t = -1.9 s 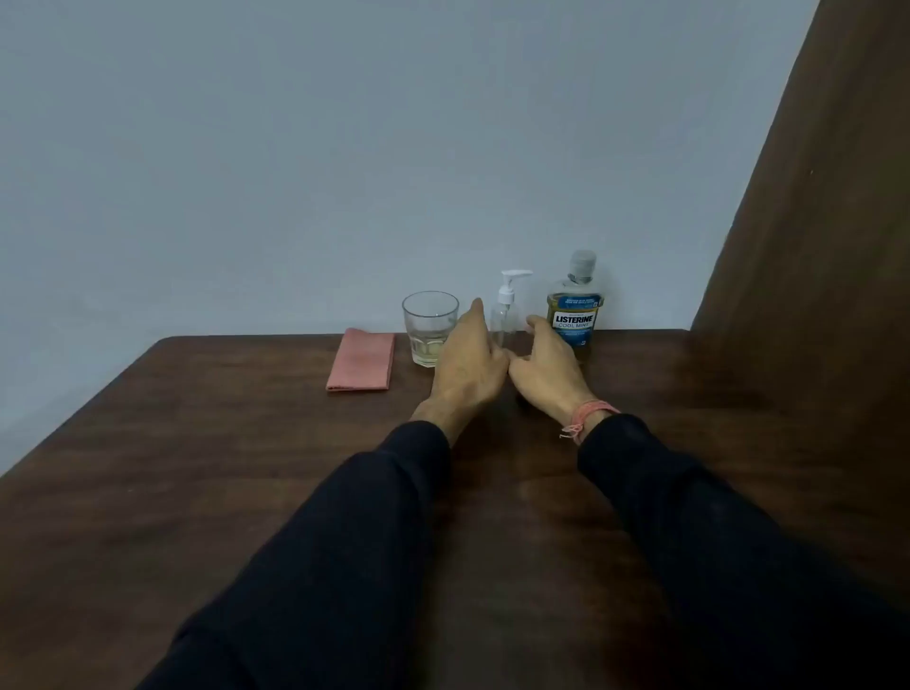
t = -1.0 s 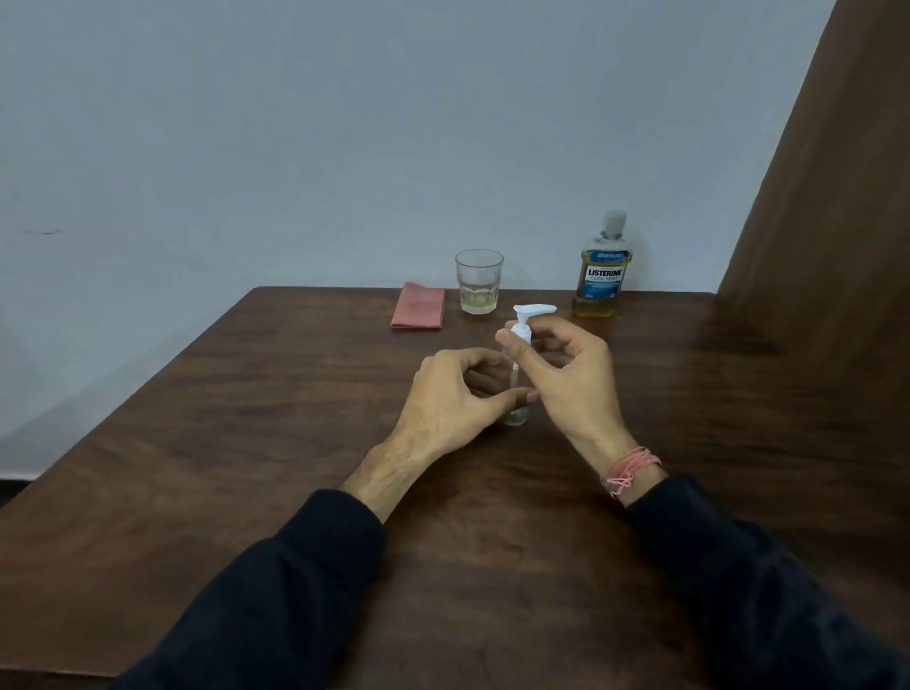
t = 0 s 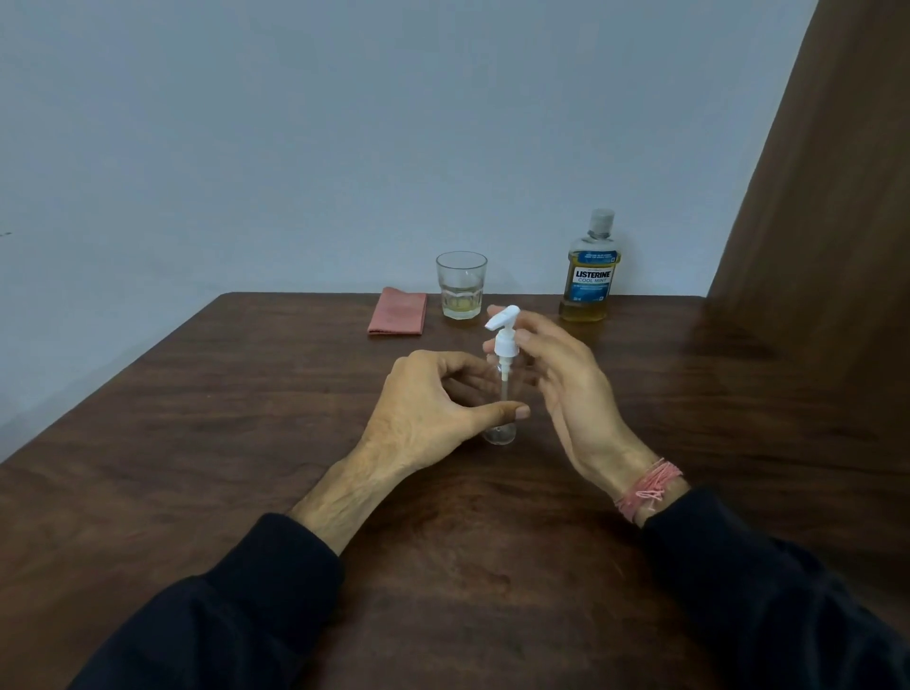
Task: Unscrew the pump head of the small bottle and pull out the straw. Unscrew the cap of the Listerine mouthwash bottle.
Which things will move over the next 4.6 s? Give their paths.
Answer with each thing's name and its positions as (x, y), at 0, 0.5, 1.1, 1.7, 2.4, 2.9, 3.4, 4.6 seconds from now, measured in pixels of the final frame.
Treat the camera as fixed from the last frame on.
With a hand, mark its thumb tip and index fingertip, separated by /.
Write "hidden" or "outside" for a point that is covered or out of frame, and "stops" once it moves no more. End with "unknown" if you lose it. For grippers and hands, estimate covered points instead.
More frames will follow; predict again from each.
small clear plastic bottle: (500, 401) (501, 400) (501, 393) (486, 379) stops
white pump head with straw: (505, 351) (506, 346) (579, 272) (530, 367) (518, 390) (525, 385) stops
Listerine mouthwash bottle: (590, 277) (590, 277) (590, 277) (590, 277) (590, 277) (590, 277) (591, 278) (614, 341)
translucent white mouthwash cap: (601, 222) (601, 222) (601, 222) (601, 222) (601, 222) (601, 222) (601, 222) (633, 269)
left hand: (525, 409)/(498, 385) (524, 409)/(496, 385) (523, 408)/(496, 385) (500, 403)/(475, 354) (504, 406)/(478, 356) (521, 405)/(467, 317) (524, 397)/(468, 310) (531, 408)/(467, 312)
right hand: (514, 331)/(499, 318) (499, 342)/(503, 322) (595, 274)/(581, 261) (523, 351)/(536, 351) (496, 373)/(524, 372) (534, 328)/(558, 314) (556, 292)/(627, 264) (577, 334)/(625, 321)

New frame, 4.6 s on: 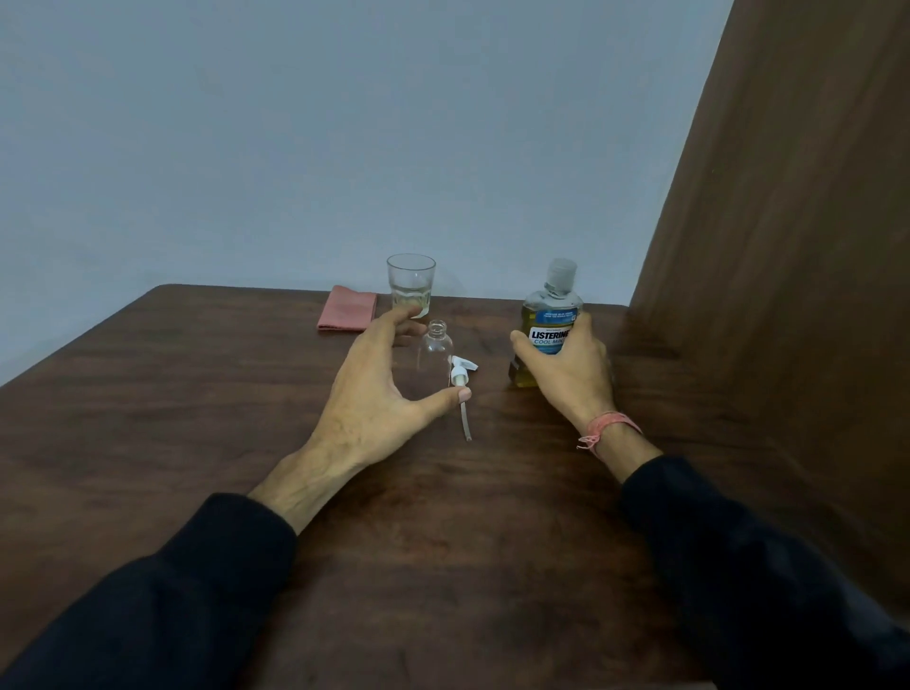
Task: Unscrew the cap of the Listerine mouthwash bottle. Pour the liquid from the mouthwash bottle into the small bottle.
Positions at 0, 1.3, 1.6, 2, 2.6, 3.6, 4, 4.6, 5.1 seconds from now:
Listerine mouthwash bottle: (547, 339) (569, 373) (569, 380) (570, 382) (566, 377) (555, 368) (555, 368) (554, 368) (538, 368)
translucent white mouthwash cap: (562, 273) (599, 306) (595, 304) (599, 307) (626, 281) hidden hidden (586, 391) hidden
left hand: (472, 393)/(416, 306) (574, 377)/(560, 344) (568, 380)/(556, 349) (574, 382)/(560, 353) (572, 379)/(555, 341) (551, 376)/(523, 314) (551, 374)/(517, 308) (491, 311)/(460, 283) (458, 365)/(439, 327)
right hand: (515, 331)/(556, 321) (587, 302)/(600, 290) (595, 300)/(588, 284) (570, 315)/(593, 289) (621, 286)/(628, 272) (580, 359)/(587, 359) (567, 386)/(575, 381) (611, 303)/(594, 308) (516, 356)/(541, 304)

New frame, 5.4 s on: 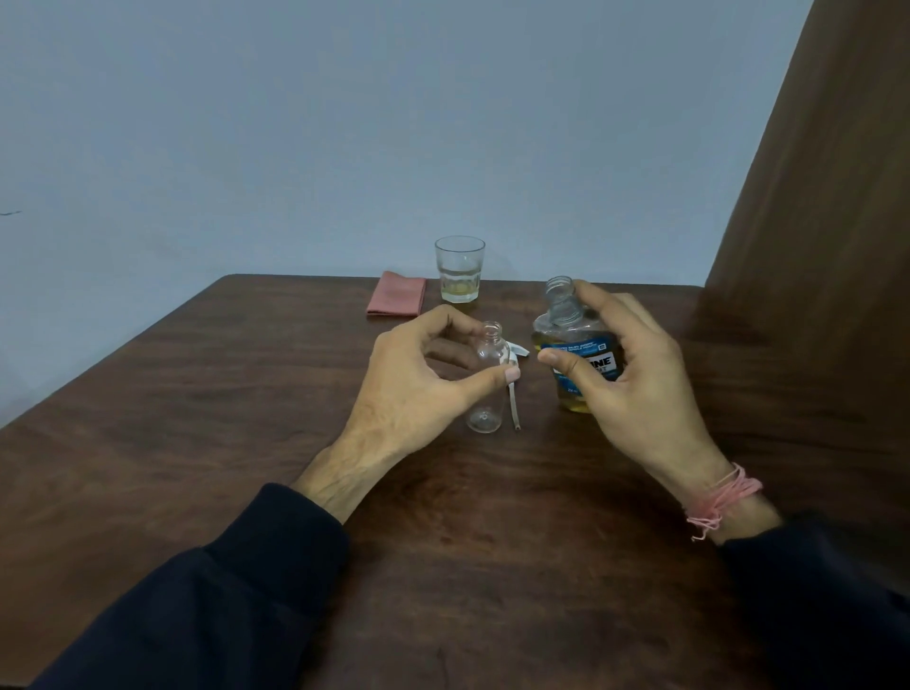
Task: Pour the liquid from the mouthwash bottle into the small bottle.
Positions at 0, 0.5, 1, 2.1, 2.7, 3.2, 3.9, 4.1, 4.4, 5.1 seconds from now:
small clear plastic bottle: (488, 378) (491, 386) (492, 392) (491, 398) stops
Listerine mouthwash bottle: (580, 356) (588, 344) (585, 345) (595, 326) (597, 327) (598, 324) stops
left hand: (516, 368)/(482, 339) (526, 376)/(494, 344) (536, 379)/(497, 343) stops
right hand: (546, 353)/(568, 285) (550, 356)/(556, 288) (559, 361)/(546, 297) (569, 347)/(546, 295) stops

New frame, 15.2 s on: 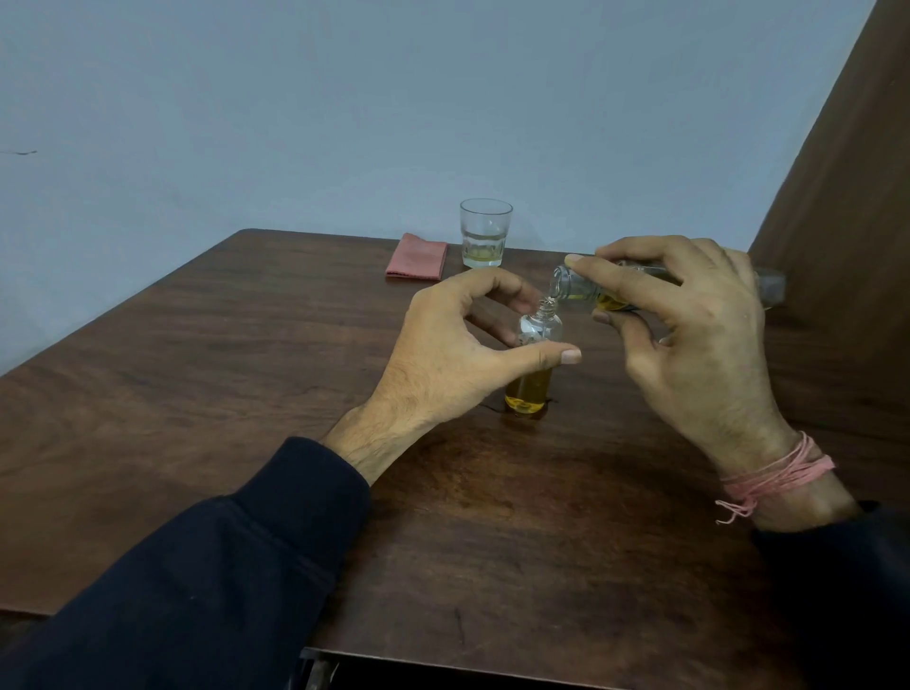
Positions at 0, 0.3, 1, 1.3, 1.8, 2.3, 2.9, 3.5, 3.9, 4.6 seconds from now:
left hand: (566, 342)/(534, 296) (545, 343)/(541, 299) (550, 342)/(531, 308) stops

